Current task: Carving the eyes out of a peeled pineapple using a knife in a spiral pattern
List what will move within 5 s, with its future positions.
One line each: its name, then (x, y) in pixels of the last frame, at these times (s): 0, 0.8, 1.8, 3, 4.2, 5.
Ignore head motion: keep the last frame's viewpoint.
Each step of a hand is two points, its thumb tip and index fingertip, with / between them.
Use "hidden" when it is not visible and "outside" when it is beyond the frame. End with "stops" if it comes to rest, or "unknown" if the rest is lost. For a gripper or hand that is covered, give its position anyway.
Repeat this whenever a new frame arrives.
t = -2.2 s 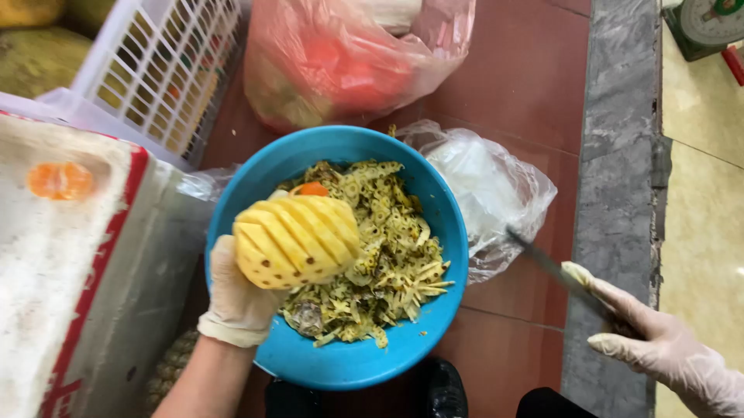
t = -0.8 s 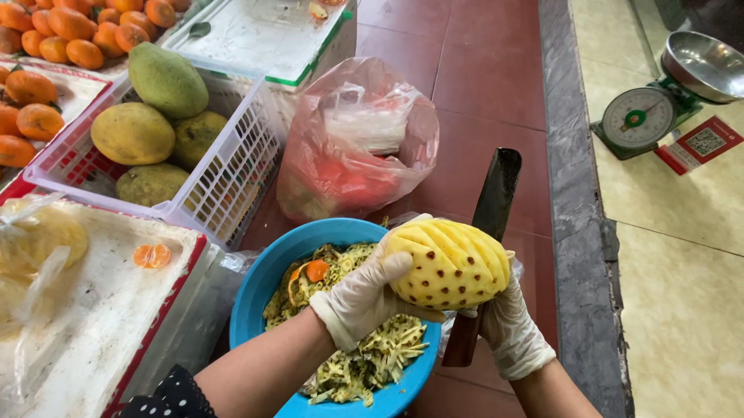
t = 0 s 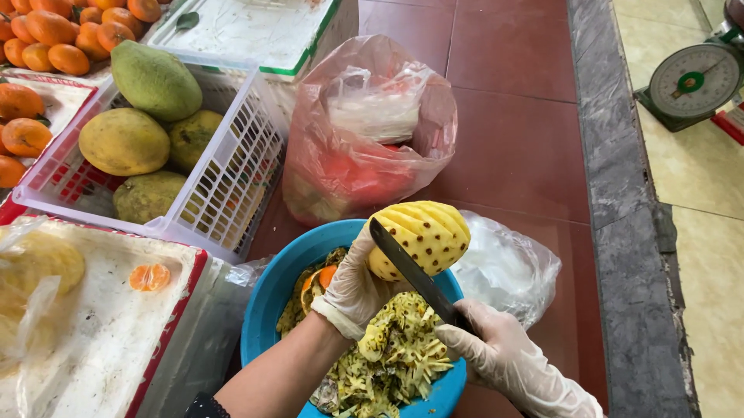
peeled yellow pineapple: (420, 240) (411, 244) (406, 245) (401, 252) (402, 258) (399, 247)
dark-bladed knife: (428, 288) (418, 290) (425, 289) (436, 294) (462, 289) (427, 304)
left hand: (371, 226)/(405, 221) (365, 241)/(385, 214) (374, 253)/(385, 207) (364, 248)/(389, 231) (377, 259)/(383, 228) (369, 263)/(374, 219)
right hand: (443, 328)/(447, 329) (435, 332)/(444, 337) (442, 334)/(439, 339) (456, 311)/(425, 366) (468, 313)/(453, 326) (445, 343)/(450, 343)

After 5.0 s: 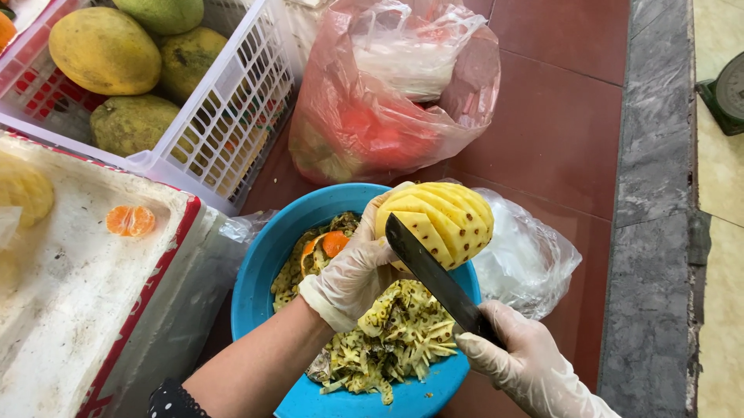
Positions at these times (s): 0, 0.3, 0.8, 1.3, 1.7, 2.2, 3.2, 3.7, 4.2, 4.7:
peeled yellow pineapple: (435, 226) (436, 225) (441, 221) (437, 235) (441, 239) (453, 257) (419, 225) (428, 230) (436, 233) (434, 233)
dark-bladed knife: (446, 290) (446, 286) (452, 278) (473, 284) (474, 285) (471, 278) (443, 285) (443, 287) (446, 278) (483, 280)
left hand: (402, 244)/(404, 188) (416, 256)/(408, 184) (433, 261)/(414, 180) (413, 246)/(415, 205) (414, 248)/(417, 205) (433, 273)/(436, 217) (369, 218)/(398, 203) (378, 217)/(412, 203) (393, 227)/(425, 211) (387, 214)/(421, 211)
right hand: (464, 336)/(465, 334) (462, 331)/(467, 339) (458, 317)/(452, 321) (502, 314)/(456, 363) (500, 319)/(468, 367) (487, 294)/(445, 354) (458, 329)/(459, 335) (460, 330)/(467, 339) (461, 321)/(455, 330) (510, 308)/(452, 349)

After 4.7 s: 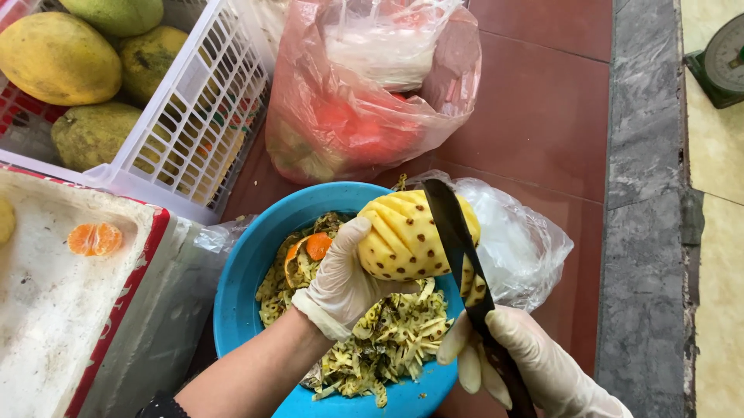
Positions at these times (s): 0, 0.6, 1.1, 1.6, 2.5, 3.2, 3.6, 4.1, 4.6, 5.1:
peeled yellow pineapple: (418, 236) (420, 239) (428, 249) (411, 238) (405, 243) (421, 247) (411, 250) (409, 251) (414, 253) (420, 262)
dark-bladed knife: (472, 282) (465, 289) (464, 282) (482, 275) (437, 286) (463, 299) (470, 291) (474, 290) (465, 290) (464, 286)
left hand: (366, 220)/(405, 212) (363, 221)/(404, 215) (380, 233)/(415, 224) (385, 234)/(393, 208) (360, 238)/(383, 205) (379, 239)/(416, 210) (363, 236)/(399, 225) (365, 235)/(399, 223) (369, 240)/(398, 221) (383, 255)/(405, 224)
right hand: (501, 312)/(443, 355) (494, 314)/(442, 366) (483, 303)/(438, 359) (502, 303)/(455, 346) (453, 330)/(464, 342) (478, 328)/(448, 337) (503, 313)/(447, 370) (509, 314)/(448, 368) (493, 309)/(445, 364) (489, 305)/(440, 365)

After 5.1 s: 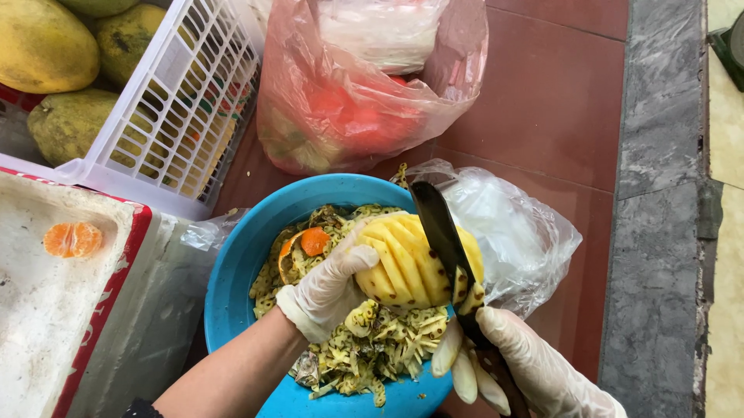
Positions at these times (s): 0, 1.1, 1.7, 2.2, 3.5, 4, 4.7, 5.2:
peeled yellow pineapple: (417, 259) (386, 243) (399, 249) (394, 245) (379, 242) (383, 245) (393, 249) (395, 256)
dark-bladed knife: (464, 286) (445, 293) (438, 282) (483, 289) (454, 302) (449, 298) (444, 287) (490, 301)
left hand: (377, 253)/(402, 217) (332, 225)/(380, 219) (348, 240)/(384, 219) (343, 226)/(384, 219) (330, 219)/(377, 219) (336, 217)/(383, 222) (349, 221)/(389, 225) (351, 220)/(397, 228)
right hand: (490, 307)/(437, 368) (464, 337)/(460, 333) (455, 323)/(454, 332) (517, 313)/(463, 372) (475, 340)/(481, 347) (478, 338)/(469, 331) (467, 329)/(468, 326) (521, 326)/(474, 374)

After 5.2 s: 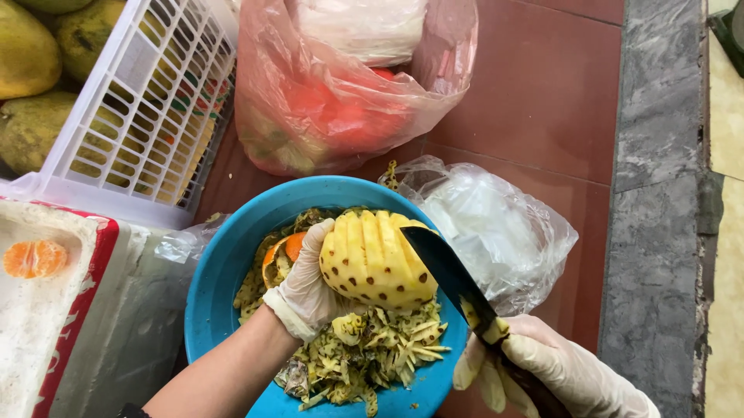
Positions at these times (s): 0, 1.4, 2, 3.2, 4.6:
peeled yellow pineapple: (379, 258) (376, 267) (357, 253) (365, 254) (380, 253)
dark-bladed knife: (474, 308) (453, 323) (446, 322) (425, 308) (464, 306)
left hand: (331, 222)/(381, 228) (320, 236)/(369, 240) (297, 228)/(351, 227) (300, 227)/(362, 228) (331, 241)/(360, 224)
right hand: (506, 337)/(460, 384) (467, 352)/(452, 383) (462, 359)/(446, 364) (447, 358)/(442, 345) (491, 335)/(451, 394)

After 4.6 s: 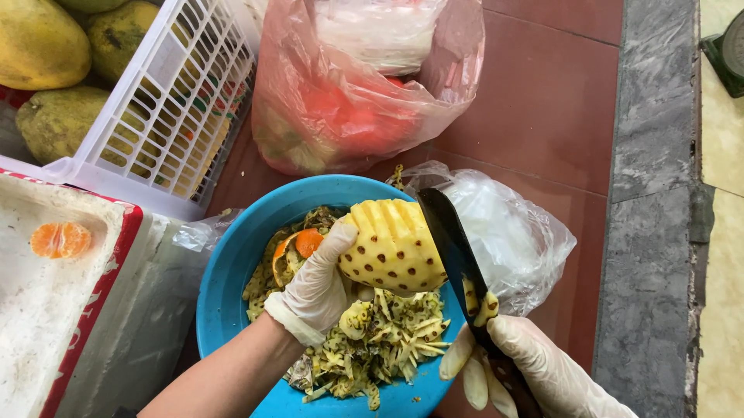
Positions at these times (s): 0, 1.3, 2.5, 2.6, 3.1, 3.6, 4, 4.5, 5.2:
peeled yellow pineapple: (393, 245) (391, 232) (419, 244) (417, 242) (405, 240) (406, 246) (415, 249) (394, 230) (403, 232)
dark-bladed knife: (472, 293) (427, 294) (440, 286) (446, 292) (462, 290) (455, 290) (450, 279) (430, 289) (428, 292)
left hand: (349, 230)/(374, 218) (346, 217)/(371, 215) (381, 234)/(391, 217) (376, 221)/(405, 217) (362, 215)/(392, 218) (367, 226)/(390, 212) (382, 231)/(390, 216) (356, 214)/(368, 204) (360, 217)/(375, 208)
right hand: (498, 318)/(458, 374) (445, 338)/(444, 333) (453, 334)/(444, 328) (469, 341)/(438, 347) (489, 316)/(451, 370) (490, 320)/(436, 367) (465, 287)/(426, 345) (451, 335)/(439, 340) (446, 336)/(449, 333)

